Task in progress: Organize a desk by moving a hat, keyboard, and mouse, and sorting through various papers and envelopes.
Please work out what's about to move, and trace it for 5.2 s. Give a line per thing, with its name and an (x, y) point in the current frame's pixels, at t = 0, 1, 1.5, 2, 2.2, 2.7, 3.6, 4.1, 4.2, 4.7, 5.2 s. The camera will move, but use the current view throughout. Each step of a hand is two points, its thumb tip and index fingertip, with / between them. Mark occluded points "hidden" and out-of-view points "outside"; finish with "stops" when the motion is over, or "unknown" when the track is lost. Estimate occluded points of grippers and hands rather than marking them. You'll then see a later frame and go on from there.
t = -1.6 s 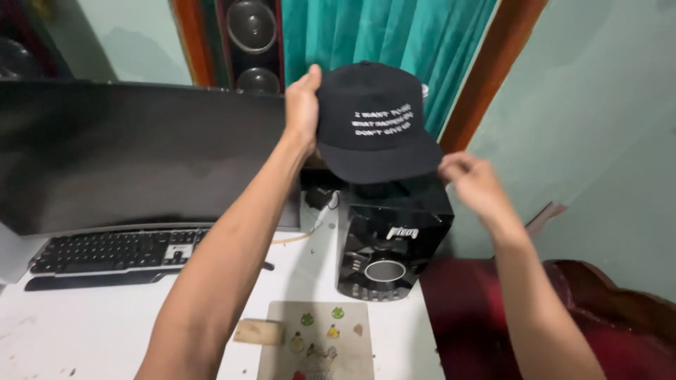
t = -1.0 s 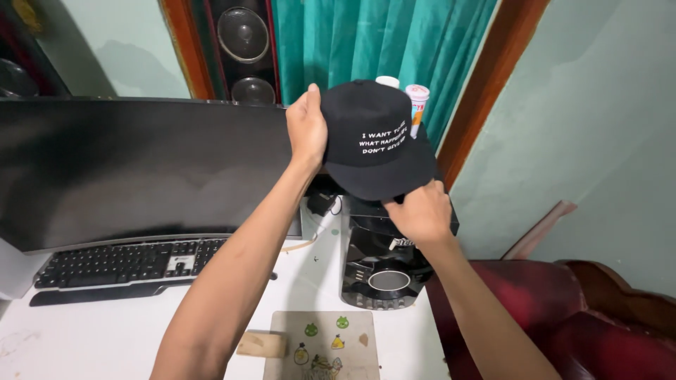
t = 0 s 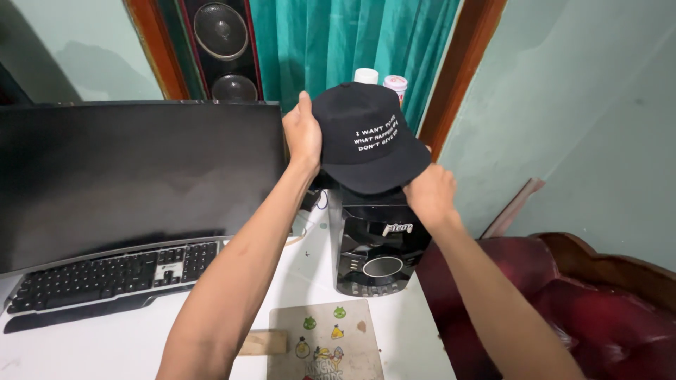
black cap with white lettering: (367, 137) (384, 165) (386, 155) stops
black computer mouse: hidden (454, 164) (344, 195) (226, 281) (202, 313) (219, 328) (192, 332) (267, 331) (272, 336) (268, 343) (268, 343)
black pen: hidden hidden hidden (281, 328) (252, 355) hidden hidden (302, 362) (308, 362) (322, 320) hidden
small wooden block: (263, 342) (263, 342) (263, 342) (263, 342) (263, 342) (263, 342) (263, 342) (263, 342) (263, 342) (232, 331) (280, 319)
Angry Birds mouse pad: (324, 343) (324, 343) (324, 343) (324, 343) (324, 343) (321, 355) (281, 344) (270, 349) stops
left hand: (302, 103)/(322, 112) (336, 109)/(338, 118) (334, 196)/(327, 182) (215, 276)/(212, 263) (209, 322)/(203, 307) (216, 337)/(211, 330) (175, 340)/(179, 331) (273, 341)/(266, 334) (279, 355)/(269, 339) (223, 353)/(218, 326) (268, 337)/(269, 311)
right hand: (411, 185)/(423, 176) (448, 172)/(464, 165) (341, 217)/(363, 177) (239, 297)/(244, 292) (211, 321)/(217, 322) (284, 313)/(286, 324) (255, 310)/(263, 305) (261, 328)/(273, 332) (269, 332)/(281, 337) (313, 313)/(319, 320) (267, 348)/(276, 303)

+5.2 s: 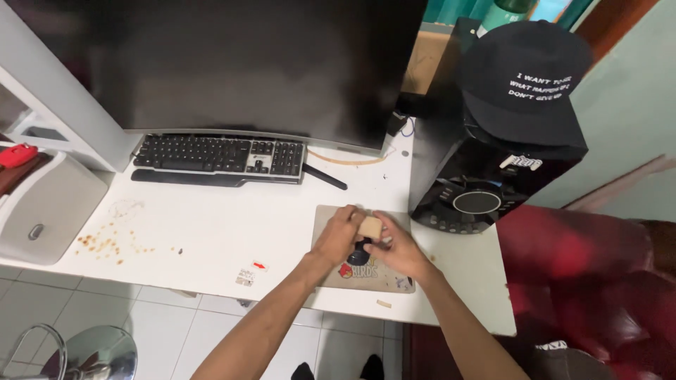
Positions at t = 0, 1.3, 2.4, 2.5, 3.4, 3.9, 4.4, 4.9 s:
small wooden block: (370, 227) (432, 243) stops
black and silver keyboard: (219, 158) (219, 158) (226, 161) (228, 160) (220, 160) (219, 177) (230, 209) (229, 220)
left hand: (361, 239)/(365, 218) (229, 198)/(220, 185) (173, 155)/(154, 143) (169, 151)/(153, 141) (142, 158)/(142, 164) (129, 165)/(136, 176) (136, 195)/(139, 202) (143, 212)/(141, 213)
right hand: (366, 247)/(375, 212) (295, 209)/(300, 181) (258, 167)/(284, 151) (260, 166)/(287, 150) (288, 155)/(310, 157) (288, 171)/(295, 184) (299, 207)/(316, 215) (291, 217)/(312, 226)

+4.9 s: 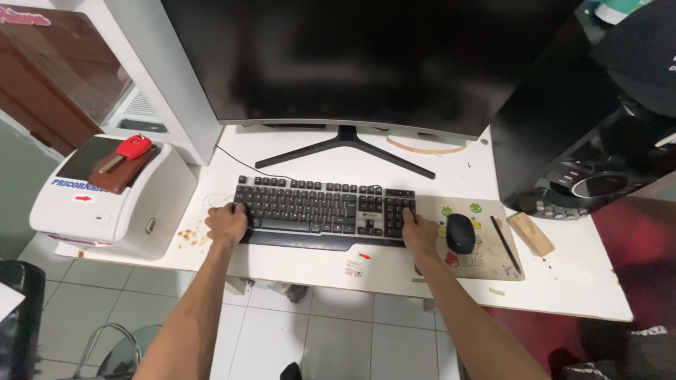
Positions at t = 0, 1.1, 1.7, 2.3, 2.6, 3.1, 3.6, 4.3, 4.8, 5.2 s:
left hand: (241, 204)/(233, 206) (241, 168)/(241, 179) (235, 168)/(243, 173) (258, 158)/(259, 161) (242, 169)/(244, 172) (251, 193)/(240, 182) (278, 244)/(241, 199) (279, 243)/(235, 211) (403, 285)/(401, 267) (422, 284)/(415, 278)
right hand: (402, 208)/(413, 218) (422, 195)/(415, 199) (401, 179)/(401, 194) (403, 171)/(412, 177) (409, 177)/(411, 179) (416, 197)/(426, 196) (370, 253)/(401, 208) (374, 250)/(403, 210) (508, 266)/(520, 264) (516, 278)/(518, 283)

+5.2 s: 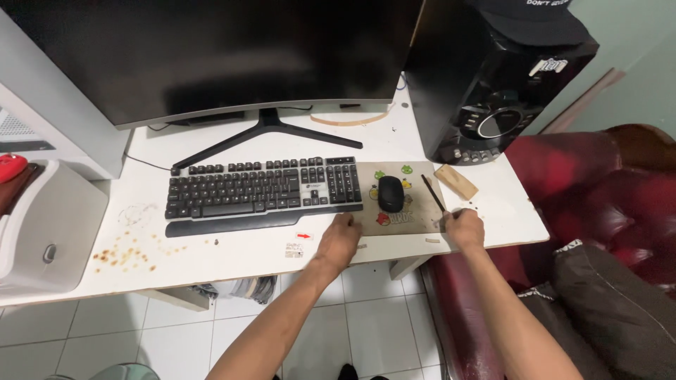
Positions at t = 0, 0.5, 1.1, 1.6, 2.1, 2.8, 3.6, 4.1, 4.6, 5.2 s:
Angry Birds mouse pad: (399, 198) (399, 198) (402, 185) stops
left hand: (360, 236)/(355, 233) (363, 237)/(360, 235) (325, 228)/(318, 225) (142, 252)/(163, 257) outside outside outside outside outside outside
right hand: (447, 214)/(451, 220) (437, 212)/(442, 216) (363, 185)/(370, 175) (175, 227)/(183, 204) outside outside outside outside outside outside

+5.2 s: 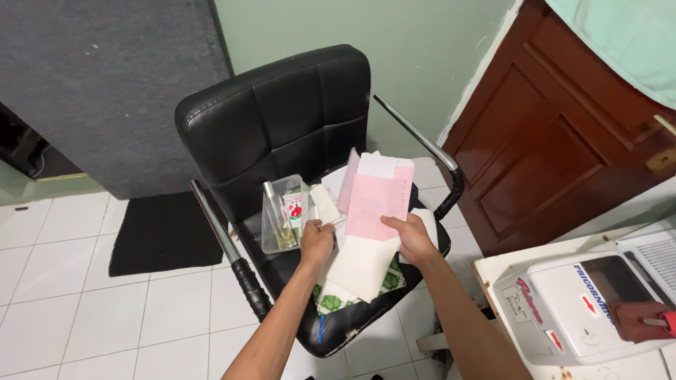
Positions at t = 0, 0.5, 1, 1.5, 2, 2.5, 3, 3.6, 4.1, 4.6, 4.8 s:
pink and white papers: (376, 198) (384, 200) (425, 204) (493, 253) outside outside outside outside outside outside outside
stack of cream label sheets: (361, 267) (366, 268) (391, 272) (438, 329) outside outside outside outside outside outside outside
left hand: (332, 226)/(322, 223) (333, 236)/(327, 232) (337, 232)/(319, 225) (462, 287)/(443, 241) outside outside outside outside outside outside outside
right hand: (378, 216)/(381, 212) (384, 219)/(392, 215) (421, 224)/(428, 221) (491, 277)/(495, 274) outside outside outside outside outside outside outside

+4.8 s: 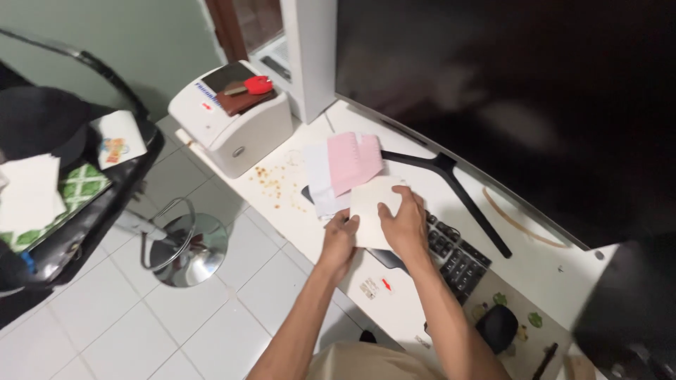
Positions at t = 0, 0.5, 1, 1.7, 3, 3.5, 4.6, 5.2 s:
stack of cream label sheets: (377, 211) (396, 191) (367, 190) (331, 216) (363, 216) (364, 215) (322, 227) (332, 216)
shipping label sheet: hidden hidden hidden hidden (281, 233) (289, 207) (275, 218) hidden
shipping label sheet: hidden hidden hidden hidden hidden hidden (297, 236) (285, 226)
left hand: (358, 215)/(363, 210) (375, 198)/(382, 192) (337, 196)/(349, 190) (313, 212)/(319, 202) (273, 250)/(271, 245) (292, 232)/(292, 232) (296, 238)/(300, 236) (281, 237)/(270, 231)
right hand: (382, 205)/(393, 189) (415, 188)/(426, 166) (394, 179)/(393, 176) (348, 196)/(354, 199) (359, 207)/(368, 201) (360, 203)/(365, 199) (321, 215)/(322, 209) (332, 202)/(335, 199)

